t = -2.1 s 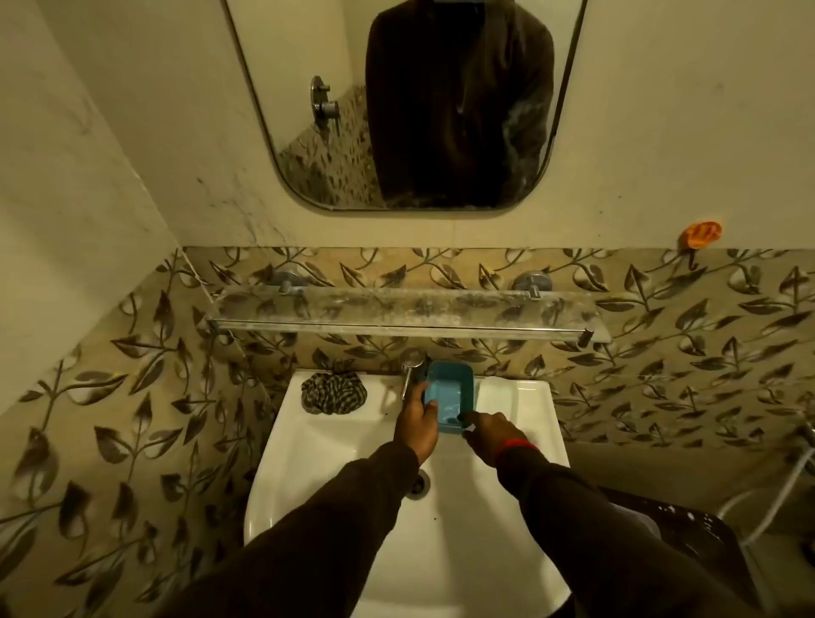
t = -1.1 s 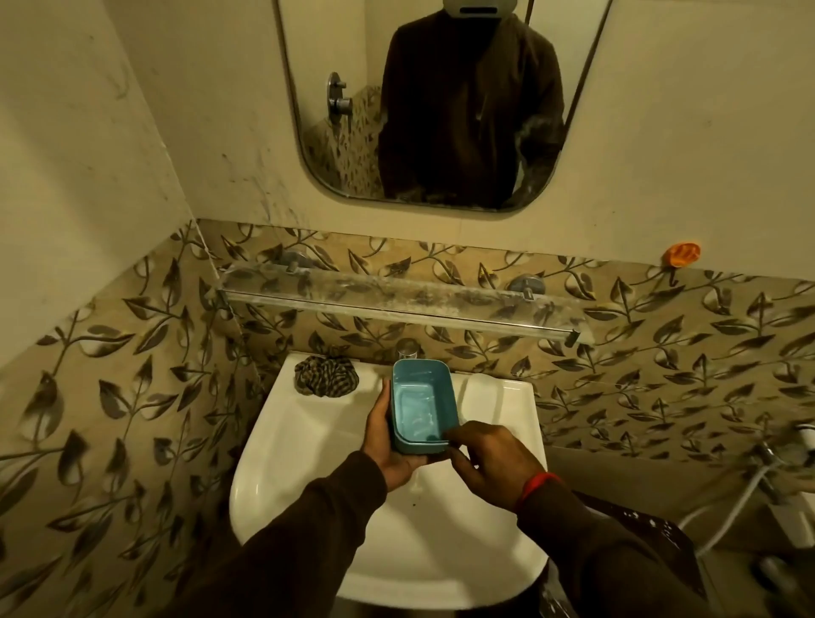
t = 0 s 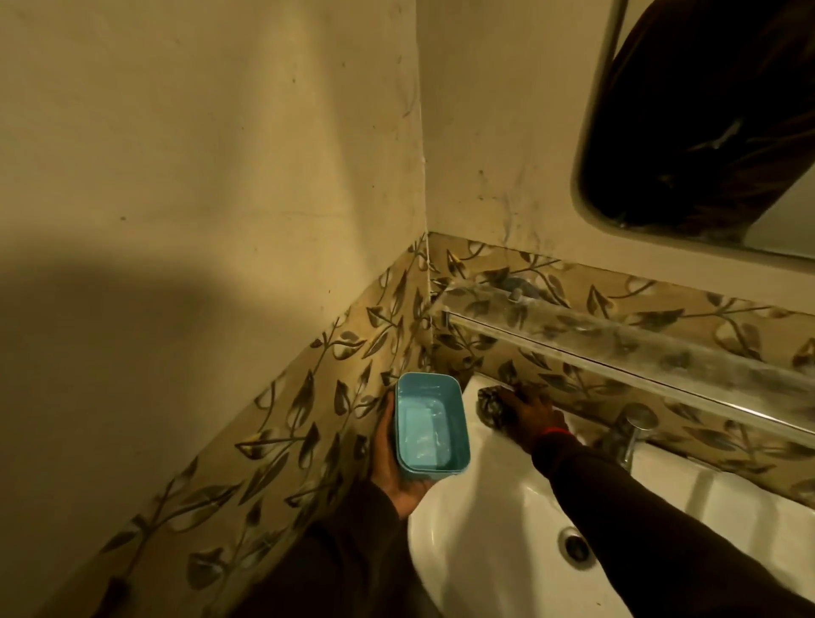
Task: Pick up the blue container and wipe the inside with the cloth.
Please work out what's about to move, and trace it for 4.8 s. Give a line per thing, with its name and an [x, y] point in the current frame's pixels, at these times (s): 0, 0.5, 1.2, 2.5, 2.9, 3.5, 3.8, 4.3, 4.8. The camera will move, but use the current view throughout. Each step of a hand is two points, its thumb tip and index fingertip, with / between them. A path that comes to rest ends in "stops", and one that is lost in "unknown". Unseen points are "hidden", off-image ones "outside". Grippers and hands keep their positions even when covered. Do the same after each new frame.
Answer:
blue plastic container: [430, 424] [435, 409] [603, 439] outside outside outside outside outside outside
checkered cloth: [497, 406] [499, 409] [724, 439] outside outside outside outside outside outside
left hand: [404, 407]/[436, 409] [405, 387]/[443, 390] [565, 398]/[625, 413] [807, 424]/outside outside outside [807, 436]/outside outside outside
right hand: [499, 425]/[501, 390] [509, 412]/[501, 395] [728, 433]/[747, 410] outside outside outside outside outside outside

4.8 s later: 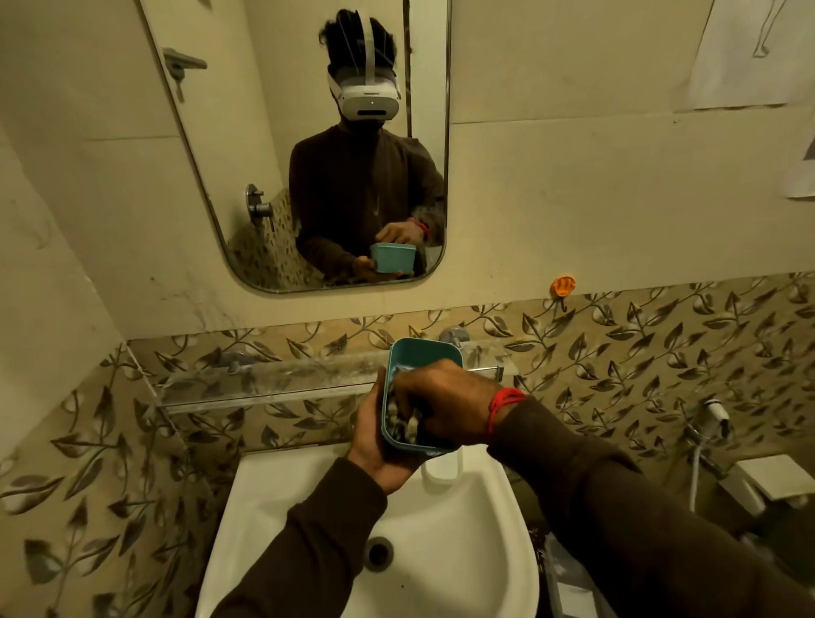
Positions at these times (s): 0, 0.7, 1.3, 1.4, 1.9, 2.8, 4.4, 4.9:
blue plastic container: [423, 394] [425, 391] [411, 375] [407, 373] [412, 361] [427, 370] [393, 350] [401, 372]
checkered cloth: [406, 419] [411, 348] [396, 402] [395, 399] [402, 341] [432, 343] [358, 343] [391, 386]
left hand: [391, 373]/[435, 374] [393, 364]/[436, 364] [375, 347]/[427, 352] [372, 347]/[425, 354] [370, 331]/[412, 335] [388, 336]/[428, 340] [359, 344]/[400, 344] [368, 356]/[416, 361]
right hand: [415, 417]/[400, 408] [417, 359]/[421, 333] [407, 401]/[382, 384] [405, 406]/[373, 375] [412, 368]/[382, 324] [427, 378]/[413, 333] [358, 355]/[352, 348] [402, 379]/[371, 369]

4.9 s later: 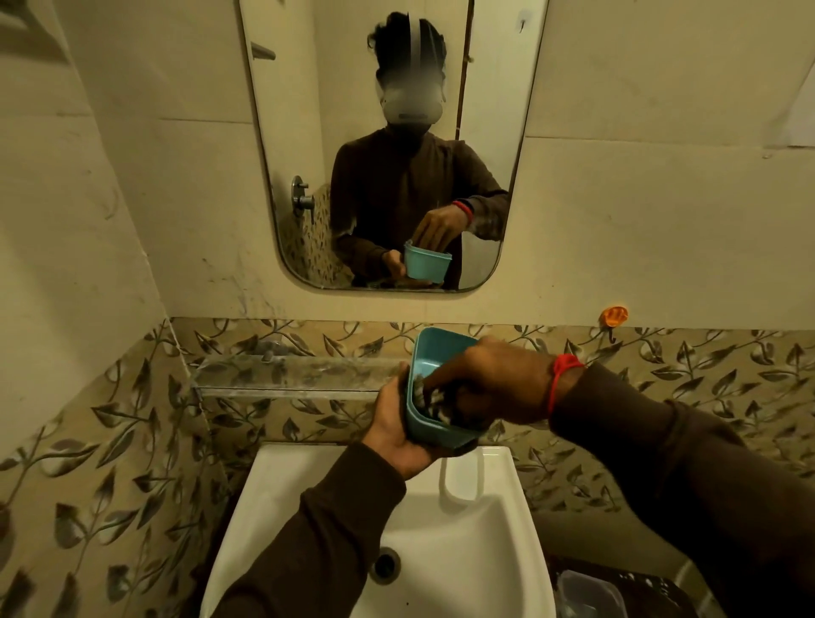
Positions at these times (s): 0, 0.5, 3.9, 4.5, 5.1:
blue plastic container: [444, 387] [455, 375] hidden hidden hidden
checkered cloth: [438, 401] [458, 348] hidden [416, 391] [435, 377]
left hand: [411, 365]/[462, 378] [416, 342]/[460, 355] unknown
right hand: [451, 396]/[418, 381] [463, 385]/[464, 337] unknown

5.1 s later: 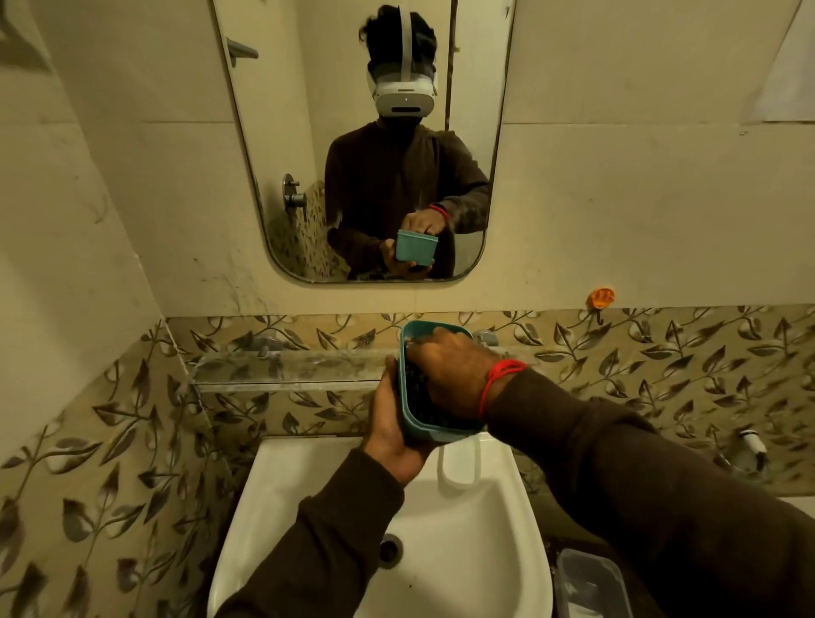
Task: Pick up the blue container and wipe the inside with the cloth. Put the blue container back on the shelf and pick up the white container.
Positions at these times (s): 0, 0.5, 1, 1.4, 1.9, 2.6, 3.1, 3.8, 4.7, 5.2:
blue plastic container: hidden [436, 365] [434, 383] [430, 388] [408, 356] [427, 365] [435, 389] [415, 370] [329, 347] [308, 335]
checkered cloth: [422, 362] [436, 350] [433, 394] [438, 427] [410, 338] [405, 345] [431, 385] [414, 392] [418, 428] [363, 395]

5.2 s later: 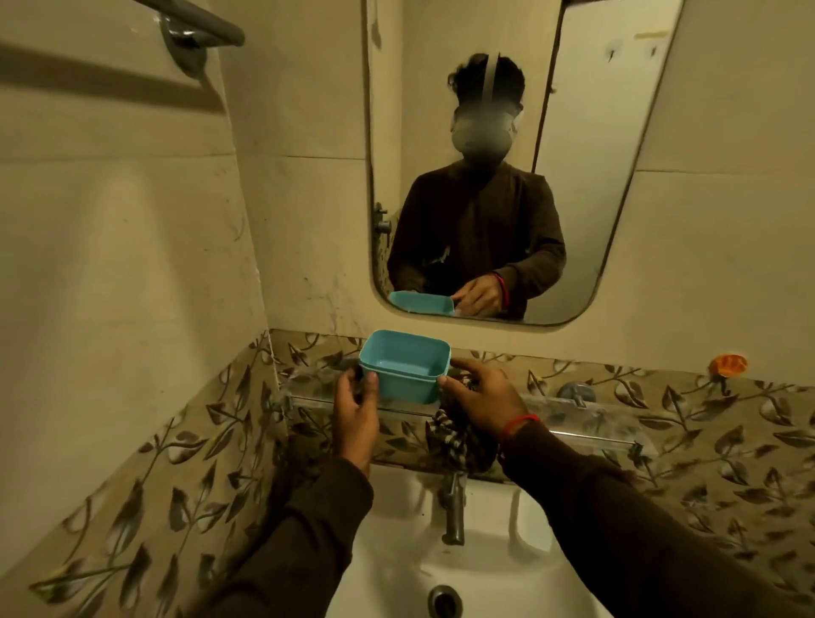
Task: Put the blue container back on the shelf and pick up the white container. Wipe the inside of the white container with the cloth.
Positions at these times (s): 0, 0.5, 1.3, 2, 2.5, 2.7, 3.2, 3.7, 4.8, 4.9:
blue plastic container: [405, 366] [384, 373] stops
checkered cloth: [458, 437] [433, 439] [582, 547] [566, 602] outside outside [543, 507] [526, 491] [538, 484] [543, 477]
small white container: [535, 522] [535, 522] [535, 522] [536, 522] [519, 533] [510, 540] [525, 547] [527, 536] [538, 531] [536, 520]
left hand: [372, 374]/[360, 364] [357, 392]/[345, 374] [503, 486]/[515, 460] [513, 534]/[514, 521] [494, 508]/[505, 513] [487, 493]/[523, 512] [495, 484]/[541, 494] [509, 487]/[551, 495] [518, 463]/[561, 480] [520, 461]/[560, 474]
right hand: [441, 376]/[442, 354] [412, 395]/[415, 363] [571, 476]/[572, 494] [547, 530]/[568, 541] [542, 545]/[546, 559] [530, 556]/[532, 565] [554, 463]/[555, 458] [539, 500]/[538, 469] [545, 497]/[538, 476] [546, 485]/[544, 461]

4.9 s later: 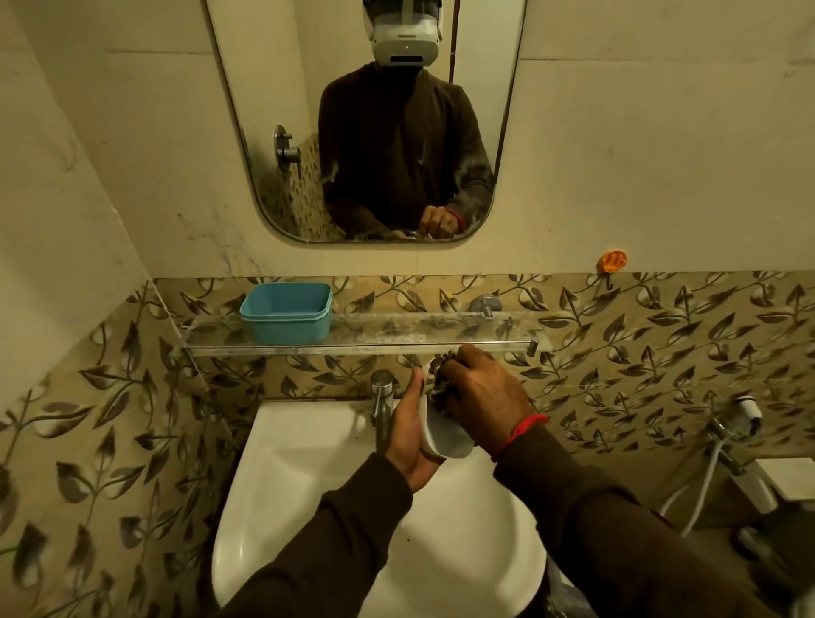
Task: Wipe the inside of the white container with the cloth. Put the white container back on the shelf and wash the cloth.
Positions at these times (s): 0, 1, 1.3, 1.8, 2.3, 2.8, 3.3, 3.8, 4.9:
checkered cloth: [443, 384] [447, 372] [445, 409] [453, 364] [447, 423] [487, 384] [450, 353] [443, 363] [416, 418]
small white container: [444, 422] [445, 406] [441, 415] [451, 391] [428, 374] [401, 334] [413, 310] [408, 315] [406, 320]
left hand: [424, 373]/[463, 378] [420, 358]/[461, 361] [419, 370]/[465, 377] [428, 344]/[465, 351] [394, 347]/[437, 346] [396, 336]/[363, 303] [400, 325]/[373, 295] [392, 326]/[372, 304] [416, 416]/[407, 396]
right hand: [446, 389]/[444, 369] [449, 361]/[449, 339] [449, 397]/[437, 382] [464, 365]/[459, 343] [432, 404]/[430, 389] [471, 319]/[465, 337] [433, 312]/[447, 312] [425, 324]/[438, 318] [422, 401]/[423, 370]

